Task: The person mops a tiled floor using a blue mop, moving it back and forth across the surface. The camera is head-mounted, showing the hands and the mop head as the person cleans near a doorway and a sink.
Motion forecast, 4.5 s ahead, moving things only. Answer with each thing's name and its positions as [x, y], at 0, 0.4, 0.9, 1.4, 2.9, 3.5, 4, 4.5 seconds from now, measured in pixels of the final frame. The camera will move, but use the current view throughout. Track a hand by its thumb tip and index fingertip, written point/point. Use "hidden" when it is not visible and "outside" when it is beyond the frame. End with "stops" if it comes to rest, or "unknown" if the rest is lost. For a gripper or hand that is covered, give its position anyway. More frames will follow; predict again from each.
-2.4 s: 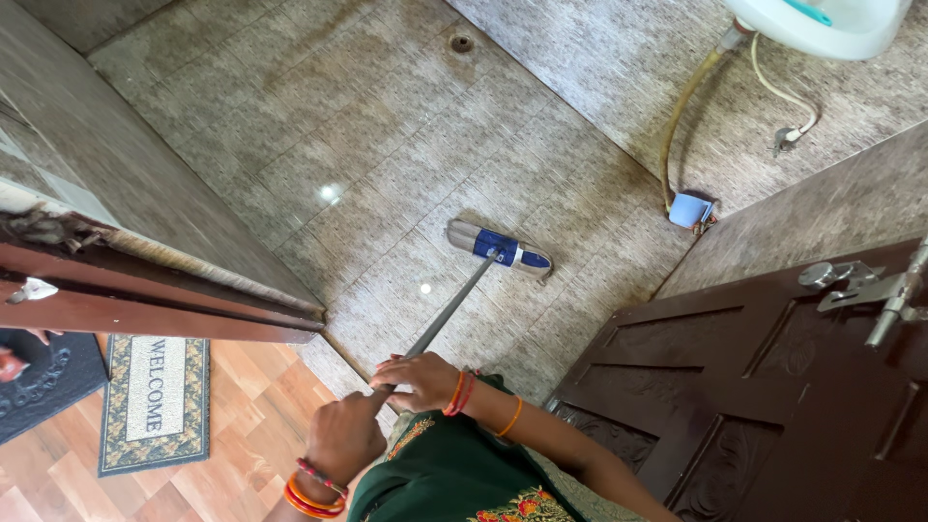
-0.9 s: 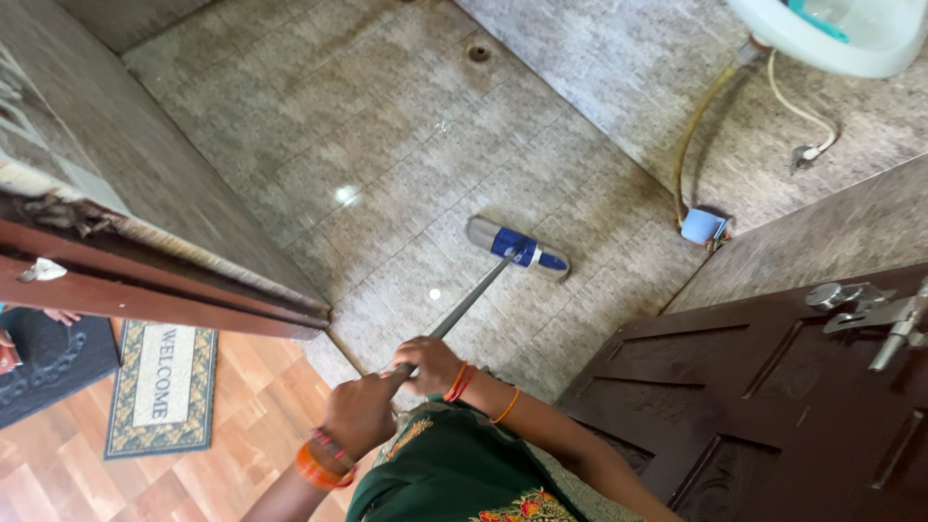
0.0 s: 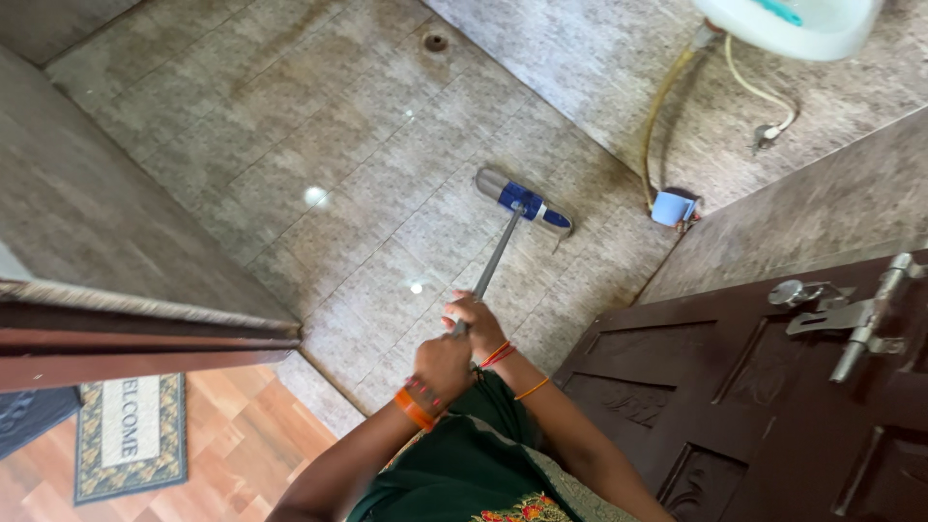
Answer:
blue flat mop with grey handle: [519, 207] [545, 155] [501, 198] [445, 238] [426, 232] [452, 153] [369, 271] [351, 270]
left hand: [464, 368]/[459, 344] [482, 316]/[474, 290] [448, 349]/[446, 328] [428, 376]/[455, 344] [452, 334]/[448, 334] [442, 275]/[445, 274] [416, 373]/[413, 369] [424, 364]/[418, 361]
right hand: [439, 317]/[445, 310] [478, 312]/[491, 277] [438, 327]/[452, 297] [433, 398]/[435, 401] [395, 385]/[400, 396] [386, 326]/[394, 325] [356, 475]/[374, 477] [366, 452]/[376, 463]

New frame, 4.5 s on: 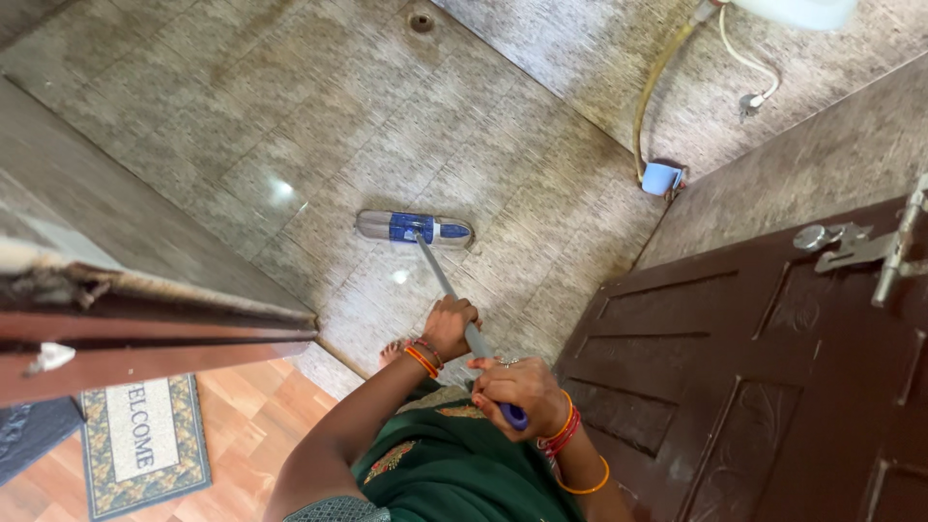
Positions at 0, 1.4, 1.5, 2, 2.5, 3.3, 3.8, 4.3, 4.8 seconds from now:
blue flat mop with grey handle: [416, 232] [378, 241] [381, 250] [350, 181] [325, 99] [343, 246] [307, 199] [270, 124] [295, 202]
left hand: [477, 326]/[471, 324] [458, 333]/[457, 322] [459, 337]/[460, 325] [429, 286]/[427, 275] [388, 239]/[393, 228] [481, 313]/[462, 309] [432, 270]/[428, 270] [371, 247]/[373, 238] [435, 294]/[426, 278]
right hand: [474, 393]/[485, 403] [465, 407]/[481, 405] [468, 405]/[483, 407] [421, 322]/[430, 326] [384, 290]/[389, 283] [479, 361]/[489, 364] [414, 307]/[431, 315] [369, 300]/[371, 294] [427, 333]/[437, 333]

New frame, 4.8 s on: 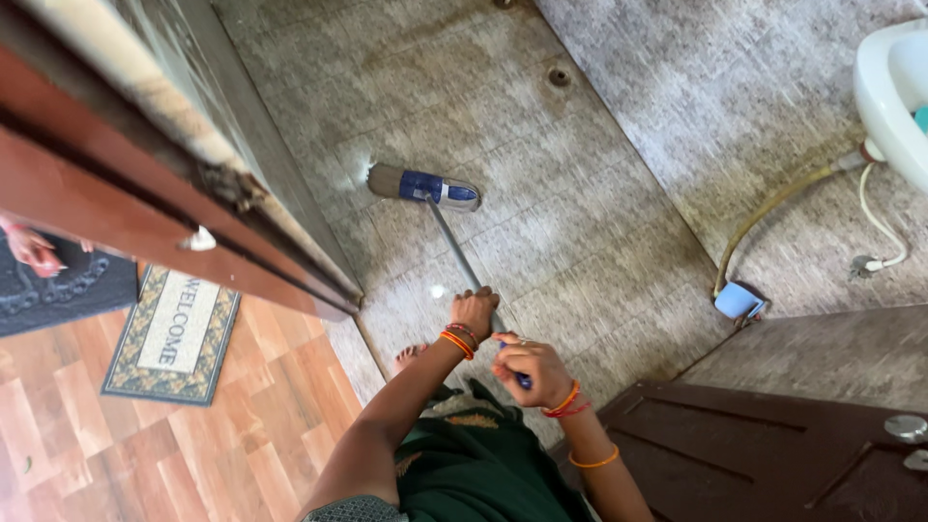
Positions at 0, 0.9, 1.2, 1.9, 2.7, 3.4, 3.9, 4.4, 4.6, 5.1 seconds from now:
blue flat mop with grey handle: [425, 191] [418, 181] [413, 119] [484, 221] [591, 227] [624, 172] [571, 277] [571, 270] [588, 228] [611, 169]
left hand: [496, 327]/[494, 309] [461, 292]/[461, 289] [448, 255]/[454, 246] [515, 354]/[519, 345] [548, 352]/[563, 343] [558, 318]/[569, 311] [551, 433]/[537, 422] [541, 425]/[522, 415] [553, 381]/[543, 374] [546, 303]/[551, 305]
right hand: [498, 365]/[505, 369] [451, 336]/[453, 335] [437, 292]/[447, 294] [522, 415]/[535, 425] [552, 371]/[549, 379] [543, 323]/[544, 320] [540, 447]/[543, 443] [525, 440]/[525, 432] [545, 381]/[544, 374] [533, 315]/[532, 315]

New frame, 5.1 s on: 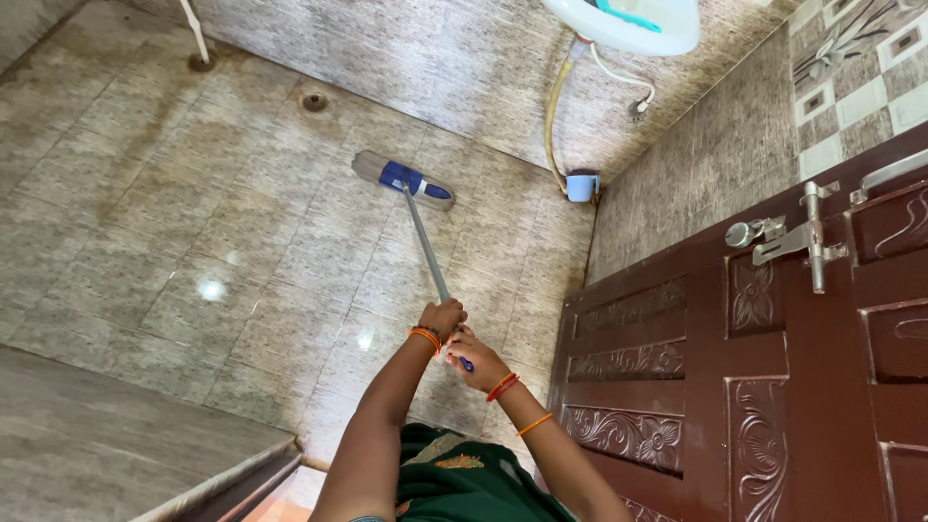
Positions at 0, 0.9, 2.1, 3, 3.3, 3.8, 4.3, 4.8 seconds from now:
blue flat mop with grey handle: [403, 183] [431, 338] [416, 231] [507, 227] [502, 175] [494, 182] [514, 300] [499, 272]
left hand: [455, 327]/[461, 324] [534, 450]/[515, 450] [494, 370]/[496, 358] [536, 385]/[536, 380] [500, 332]/[513, 327] [493, 340]/[504, 337] [580, 434]/[584, 407] [560, 405]/[563, 394]
right hand: [450, 360]/[449, 361] outside [487, 396]/[492, 405] [538, 402]/[533, 402] [500, 357]/[498, 350] [484, 373]/[489, 366] [598, 457]/[586, 439] [570, 446]/[561, 439]

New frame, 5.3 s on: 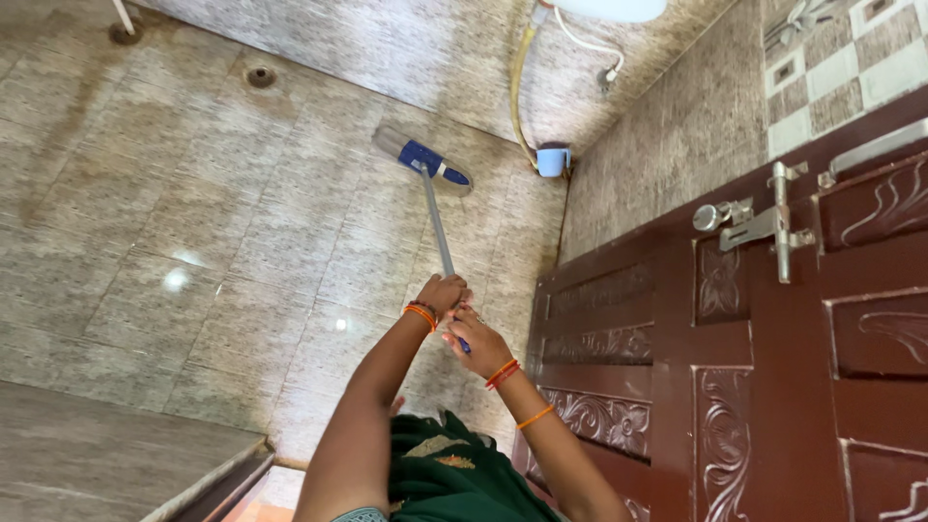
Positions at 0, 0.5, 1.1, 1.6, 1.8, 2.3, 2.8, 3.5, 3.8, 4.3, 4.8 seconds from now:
blue flat mop with grey handle: [422, 165] [409, 200] [408, 370] [371, 224] [363, 179] [362, 218] [400, 351] [364, 210] [358, 169] [408, 244] [519, 335]
left hand: [461, 305]/[466, 300] [462, 349]/[459, 339] [500, 478]/[497, 467] [434, 365]/[432, 364] [431, 326]/[425, 325] [458, 365]/[455, 360] [513, 442]/[511, 428] [454, 321]/[448, 319] [440, 316]/[445, 289] [517, 365]/[523, 347] [622, 468]/[592, 462]
right hand: [446, 337]/[450, 328] [442, 394]/[448, 389] outside [413, 424]/[423, 421] [413, 375]/[422, 370] [445, 421]/[449, 420] outside [427, 367]/[438, 373] [435, 352]/[445, 356] [521, 411]/[528, 425] outside

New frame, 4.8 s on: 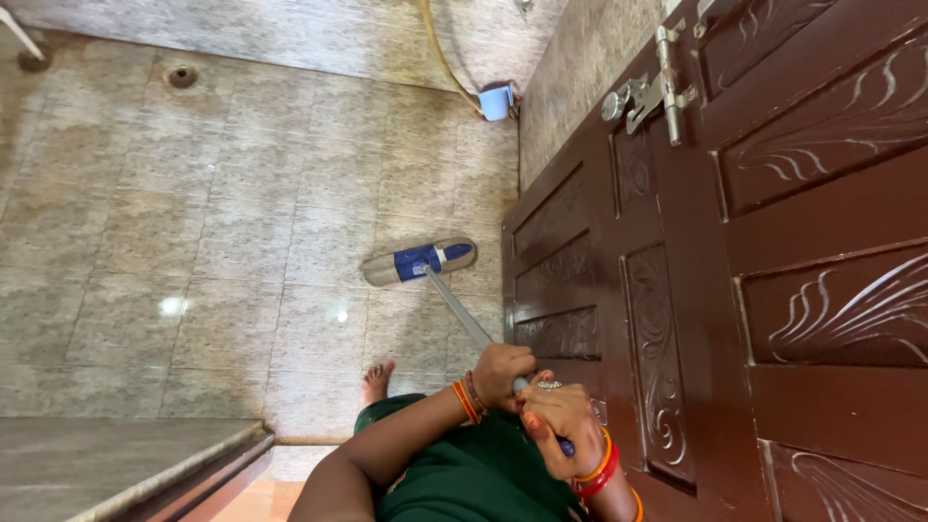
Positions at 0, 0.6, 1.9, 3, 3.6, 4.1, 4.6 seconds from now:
blue flat mop with grey handle: [422, 267] [409, 161] [425, 269] [409, 140] [408, 198] [412, 301] [400, 206]
left hand: [548, 376]/[521, 377] [490, 270]/[471, 274] [502, 412]/[506, 401] [435, 278]/[438, 272] [449, 345]/[451, 338] [483, 414]/[484, 402] [448, 333]/[449, 331]
right hand: [526, 413]/[538, 426] [446, 272]/[452, 284] [496, 461]/[510, 467] [408, 300]/[417, 301] [428, 384]/[440, 384] [466, 480]/[481, 480] [416, 370]/[426, 375]

